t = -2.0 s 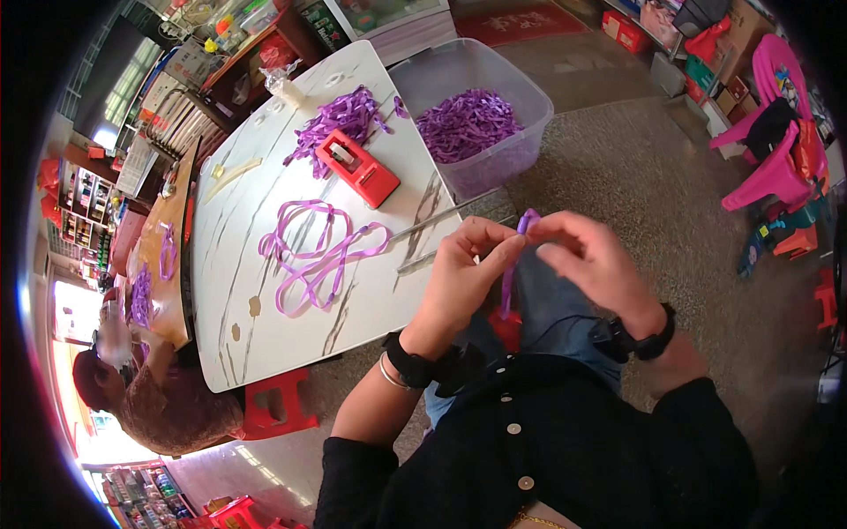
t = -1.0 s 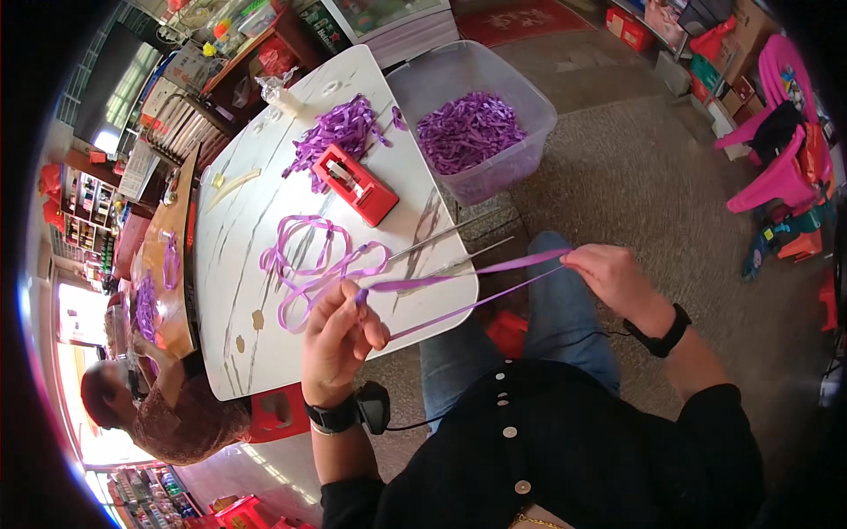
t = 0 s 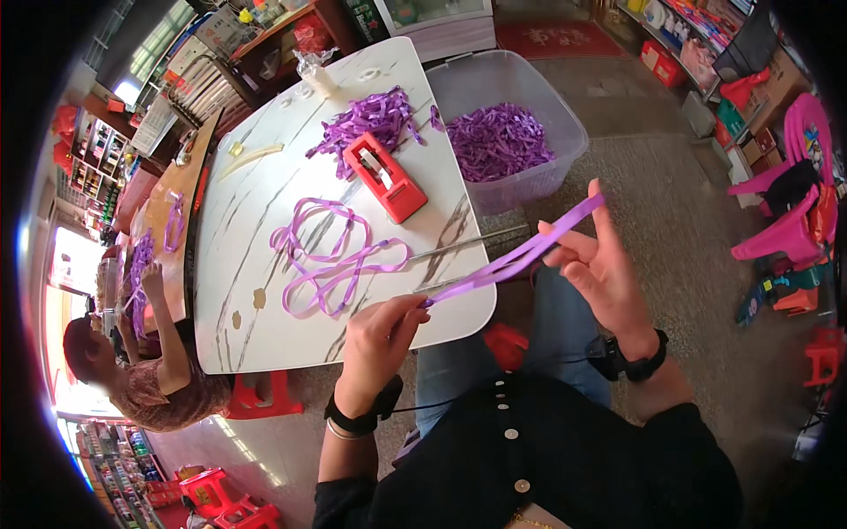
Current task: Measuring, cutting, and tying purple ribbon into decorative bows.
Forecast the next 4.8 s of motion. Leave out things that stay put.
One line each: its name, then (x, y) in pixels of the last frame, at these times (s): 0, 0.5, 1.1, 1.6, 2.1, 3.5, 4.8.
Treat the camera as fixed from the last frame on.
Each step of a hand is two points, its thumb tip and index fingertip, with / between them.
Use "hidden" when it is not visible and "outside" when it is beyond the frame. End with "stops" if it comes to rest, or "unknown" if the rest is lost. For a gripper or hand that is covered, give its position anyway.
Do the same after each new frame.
purple ribbon loop: (512, 259) (510, 293) (496, 269) (522, 309) (554, 322) (509, 247) (529, 323)
left hand: (418, 313)/(418, 301) (431, 312)/(439, 291) (462, 314)/(468, 296) (500, 312)/(506, 326) (558, 313)/(552, 321) (500, 227)/(494, 224) (501, 220)/(496, 218)
right hand: (565, 268)/(593, 190) (562, 256)/(512, 233) (492, 307)/(490, 305) (574, 266)/(541, 262) (600, 297)/(587, 287) (513, 249)/(507, 258) (549, 421)/(553, 415)

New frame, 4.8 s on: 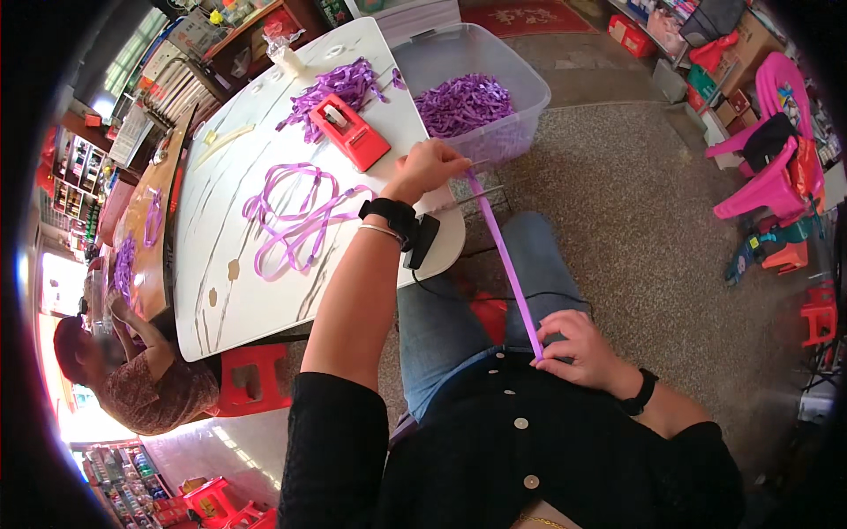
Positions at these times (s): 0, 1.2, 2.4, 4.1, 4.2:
purple ribbon loop: (506, 262) (530, 241) (485, 207) (480, 195) (481, 196)
right hand: (541, 366)/(544, 361) (595, 333)/(582, 321) (467, 178)/(463, 185) (472, 173)/(466, 182) (474, 180)/(466, 187)

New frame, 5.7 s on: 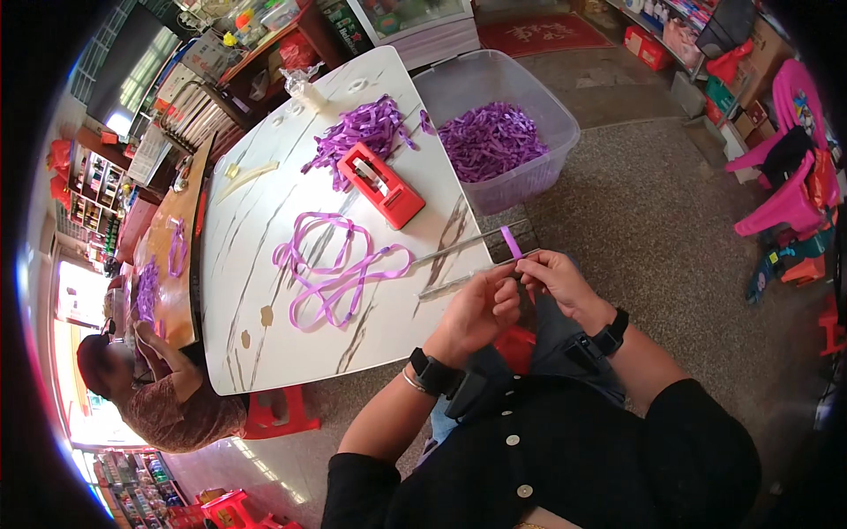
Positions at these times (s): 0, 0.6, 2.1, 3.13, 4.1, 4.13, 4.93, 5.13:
left hand: (500, 271)/(524, 264) (505, 282)/(522, 266) (505, 286)/(520, 267) stops
right hand: (523, 262)/(519, 269) (433, 171)/(434, 170) (483, 211)/(497, 215) (522, 245)/(537, 222) (500, 248)/(492, 254) (501, 248)/(494, 255) (523, 229)/(517, 244) (524, 211)/(519, 244)

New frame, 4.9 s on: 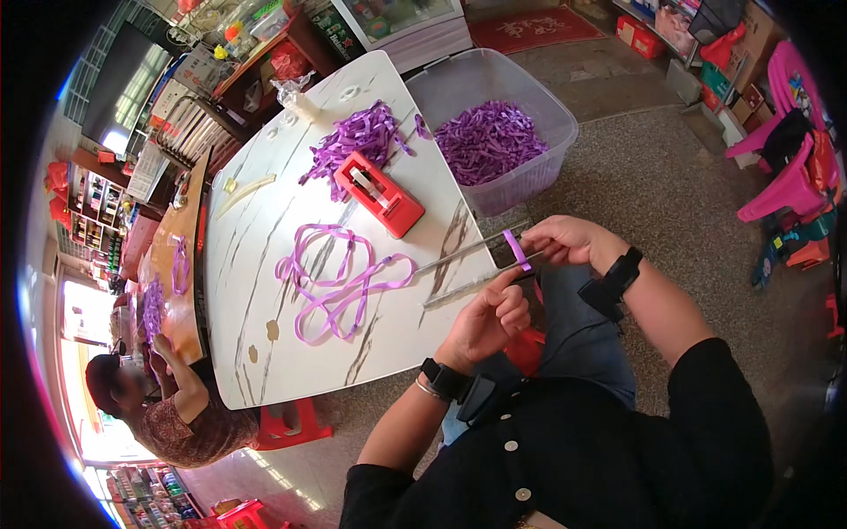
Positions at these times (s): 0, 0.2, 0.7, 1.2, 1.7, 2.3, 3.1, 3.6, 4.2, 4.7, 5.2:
purple ribbon loop: (517, 250) (516, 250) (515, 250) (515, 250) (515, 251) (518, 251) (515, 249) (515, 251) (516, 250) (527, 246) (624, 204)
left hand: (505, 296)/(528, 269) (504, 295)/(527, 269) (505, 296)/(527, 268) (504, 296)/(527, 269) (504, 299)/(525, 270) (503, 299)/(525, 268) (505, 296)/(527, 269) (504, 297)/(523, 270) (506, 290)/(529, 268) (441, 299)/(468, 283) (388, 300)/(402, 290)
right hand: (524, 232)/(519, 248) (525, 214)/(521, 247) (522, 235)/(525, 249) (522, 239)/(525, 240) (525, 241)/(524, 249) (504, 253)/(498, 262) (515, 247)/(530, 243) (514, 243)/(511, 252) (513, 232)/(501, 247) (521, 231)/(519, 242) (619, 188)/(611, 196)

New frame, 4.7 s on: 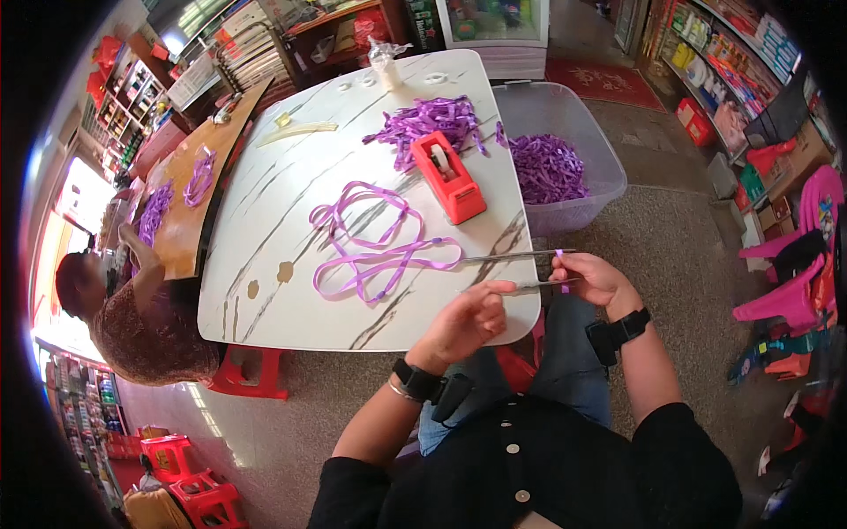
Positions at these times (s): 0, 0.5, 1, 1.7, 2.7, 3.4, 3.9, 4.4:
purple ribbon loop: (562, 271) (653, 262) (470, 98) hidden hidden hidden hidden hidden
purple ribbon loop: (381, 267) (381, 267) (381, 267) (385, 267) (489, 268) (553, 276) (574, 286) (557, 286)
left hand: (483, 291)/(510, 285) (429, 277)/(446, 272) (428, 277)/(445, 273) (431, 277)/(445, 274) (479, 263)/(475, 259) (547, 270)/(549, 296) (551, 250)/(565, 274) (593, 242)/(600, 249)
right hand: (562, 257)/(556, 266) (654, 247)/(644, 252) (476, 90)/(479, 100) (481, 95)/(484, 101) (512, 259)/(495, 234) (602, 249)/(584, 256) (654, 234)/(637, 233) (573, 297)/(557, 291)

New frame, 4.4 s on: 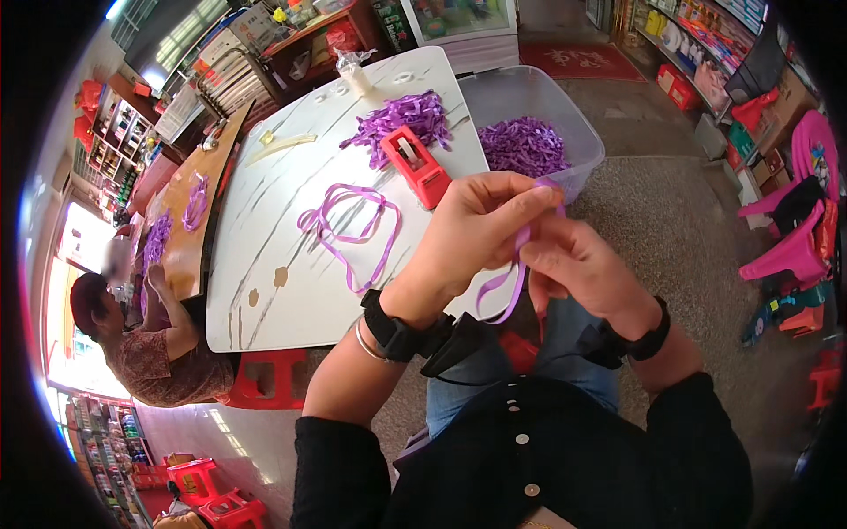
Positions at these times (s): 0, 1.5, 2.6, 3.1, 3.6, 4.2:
purple ribbon loop: (519, 251) (554, 284) (550, 219) (530, 239) (532, 252) (542, 291)
left hand: (538, 199)/(552, 206) (468, 299)/(469, 319) (505, 216)/(505, 214) (515, 222)/(511, 219) (526, 226)/(512, 224) (518, 221)/(509, 218)
right hand: (524, 255)/(510, 253) (630, 279)/(630, 255) (551, 233)/(541, 237) (533, 248)/(522, 252) (530, 251)/(521, 256) (562, 359)/(556, 360)

